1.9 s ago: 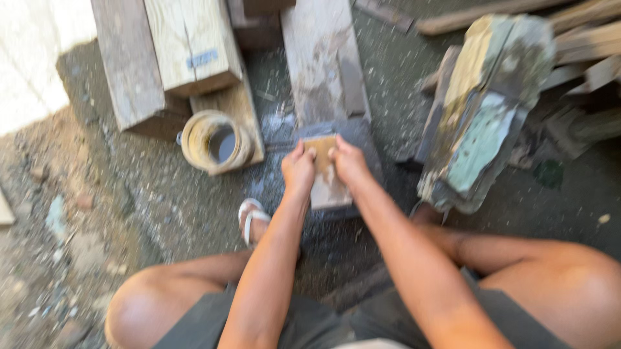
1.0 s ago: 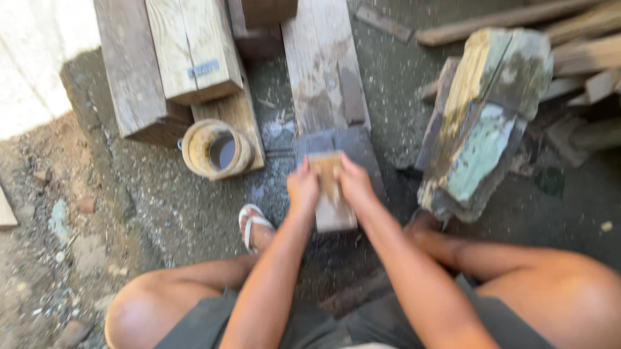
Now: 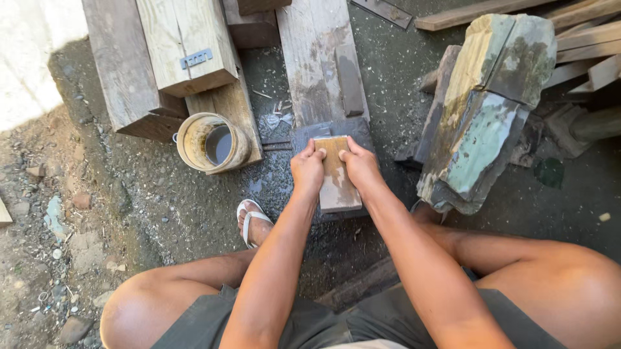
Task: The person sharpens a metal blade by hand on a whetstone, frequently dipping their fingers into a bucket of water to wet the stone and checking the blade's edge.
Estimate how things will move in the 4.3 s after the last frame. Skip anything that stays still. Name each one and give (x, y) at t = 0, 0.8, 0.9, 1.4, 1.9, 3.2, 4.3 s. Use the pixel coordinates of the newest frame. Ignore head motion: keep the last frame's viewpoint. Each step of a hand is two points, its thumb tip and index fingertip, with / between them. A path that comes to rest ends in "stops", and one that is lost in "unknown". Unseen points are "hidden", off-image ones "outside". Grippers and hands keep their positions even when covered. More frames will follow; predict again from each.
flat rectangular wooden block: (336, 174) (331, 230) (322, 185) (319, 177) (312, 177) (334, 162) (350, 237)
slotted metal planer blade: (330, 138) (321, 187) (315, 148) (313, 140) (303, 138) (327, 124) (340, 193)
left hand: (324, 162)/(315, 149) (314, 195)/(308, 181) (308, 178)/(306, 171) (307, 167)/(304, 156) (299, 169)/(292, 152) (321, 161)/(323, 153) (330, 192)/(320, 177)
right hand: (344, 170)/(349, 153) (333, 183)/(336, 162) (328, 178)/(332, 162) (328, 170)/(333, 154) (324, 168)/(328, 150) (341, 161)/(342, 144) (349, 194)/(354, 174)

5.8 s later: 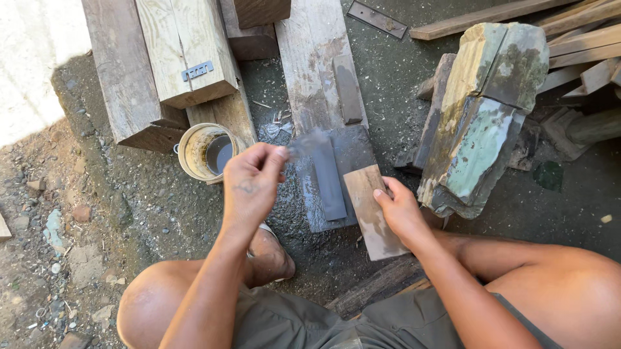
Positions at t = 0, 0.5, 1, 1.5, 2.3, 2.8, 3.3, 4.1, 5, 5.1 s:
flat rectangular wooden block: (375, 212) (366, 187) stops
slotted metal planer blade: (304, 146) (296, 145) (289, 143) (281, 142) (384, 174) (372, 173) (375, 174) (371, 175) (370, 182) (369, 183)
left hand: (272, 156)/(276, 166) (216, 158)/(214, 155) (224, 163)/(220, 165) (255, 150)/(260, 154) (361, 157)/(361, 116) (375, 148)/(382, 153) (376, 158)/(382, 156) (386, 181)/(380, 149) (358, 173)/(362, 166) (357, 174)/(363, 168)
right hand: (375, 190)/(372, 179) (393, 187)/(399, 162) (400, 192)/(401, 167) (346, 181)/(349, 166) (380, 165)/(383, 186) (374, 160)/(372, 186) (375, 164)/(376, 189) (374, 171)/(371, 185) (368, 173)/(375, 196) (369, 174)/(375, 197)

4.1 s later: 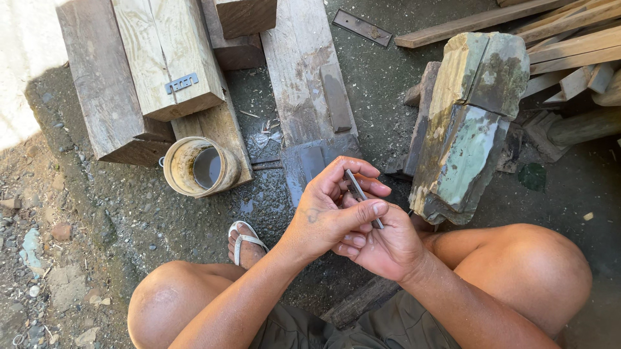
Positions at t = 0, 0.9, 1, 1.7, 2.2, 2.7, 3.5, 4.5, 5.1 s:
slotted metal planer blade: (364, 199) (363, 207) (362, 208) (339, 188) (336, 215) (331, 201) (333, 216) (334, 216) (336, 207)
left hand: (379, 207)/(372, 173) (351, 199)/(354, 192) (350, 201)/(356, 194) (327, 198)/(326, 191) (336, 239)/(330, 232) (319, 236)/(320, 230) (310, 238)/(315, 232) stops
right hand: (366, 193)/(364, 208) (361, 197)/(368, 220) (361, 198)/(368, 222) (371, 190)/(362, 186) (338, 199)/(337, 201) (332, 221)/(328, 201) (330, 223)/(323, 202) (339, 245)/(333, 225) (334, 218)/(327, 198)

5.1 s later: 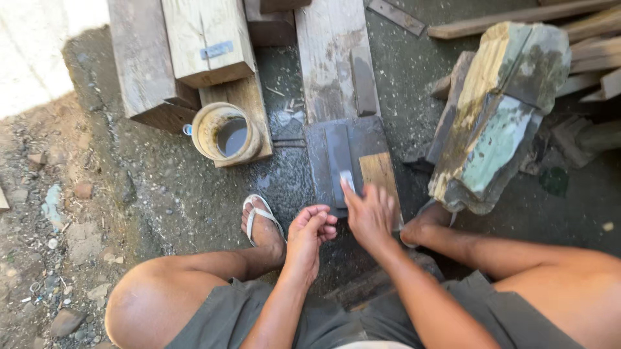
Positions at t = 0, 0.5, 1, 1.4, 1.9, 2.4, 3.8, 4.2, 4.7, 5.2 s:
slotted metal planer blade: (347, 184) (340, 170) (357, 203) (359, 193) (332, 164) (346, 164) (360, 186) (360, 185) (358, 185) (345, 183)
left hand: (322, 213)/(327, 209) (297, 182)/(301, 178) (221, 127)/(223, 128) (237, 126)/(236, 135) (311, 138)/(319, 146) (341, 172)/(333, 165) (349, 170)/(352, 165) (347, 170)/(348, 168) (343, 171)/(344, 170) (334, 178)/(341, 167)
right hand: (344, 194)/(338, 174) (345, 196)/(338, 176) (366, 206)/(355, 193) (373, 181)/(357, 182) (339, 153)/(328, 154) (346, 160)/(335, 154) (364, 183)/(349, 176) (363, 184)/(349, 180) (370, 189)/(347, 183) (353, 195)/(346, 174)

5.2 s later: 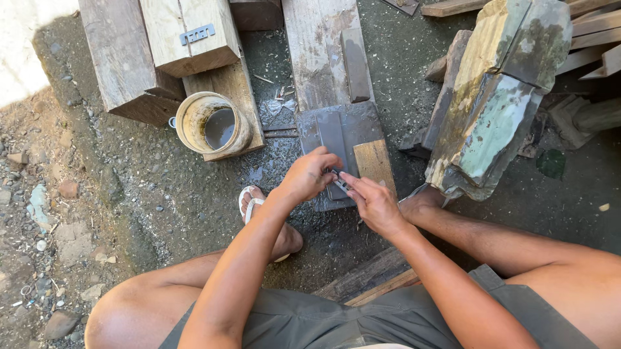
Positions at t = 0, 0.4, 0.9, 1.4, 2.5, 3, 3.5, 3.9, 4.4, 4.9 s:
slotted metal planer blade: (341, 181) (340, 183) (336, 170) (328, 141) (328, 158) (339, 169) (345, 192) (346, 193) (331, 172) (325, 153)
left hand: (330, 177)/(337, 165) (333, 177)/(332, 171) (327, 157)/(328, 154) (325, 159)/(326, 156) (325, 165)/(325, 165) (328, 167)/(331, 166) (329, 173)/(332, 172) (330, 170)/(333, 169) (326, 171)/(331, 167) (319, 162)/(318, 161)
right hand: (349, 193)/(341, 172) (351, 197)/(344, 177) (342, 177)/(338, 155) (341, 175)/(335, 156) (341, 184)/(336, 166) (346, 185)/(343, 166) (347, 189)/(343, 168) (347, 192)/(343, 168) (342, 188)/(338, 168) (336, 186)/(332, 168)

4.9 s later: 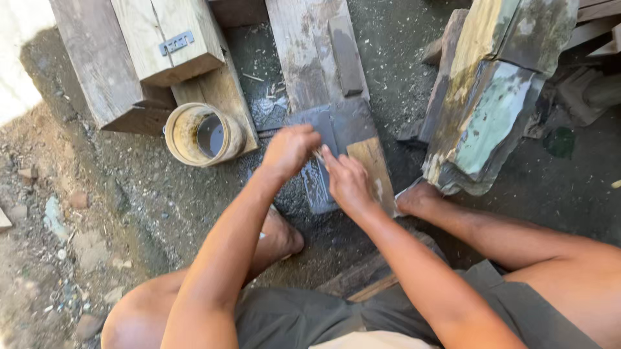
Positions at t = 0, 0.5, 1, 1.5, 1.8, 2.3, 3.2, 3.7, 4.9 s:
slotted metal planer blade: (320, 155) (334, 180) (341, 197) (326, 159) (344, 201) (320, 160) (324, 146) (337, 182) (355, 179)
left hand: (315, 164)/(314, 163) (323, 173)/(326, 170) (324, 174)/(330, 172) (323, 162)/(327, 160) (329, 182)/(334, 180) (318, 168)/(319, 166) (319, 153)/(318, 152) (326, 178)/(331, 175) (332, 171)/(343, 147)
right hand: (335, 189)/(329, 170) (341, 190)/(334, 171) (344, 197)/(338, 175) (341, 182)/(335, 160) (349, 203)/(344, 182) (335, 185)/(328, 166) (336, 173)/(331, 154) (343, 192)/(338, 171) (365, 195)/(344, 185)

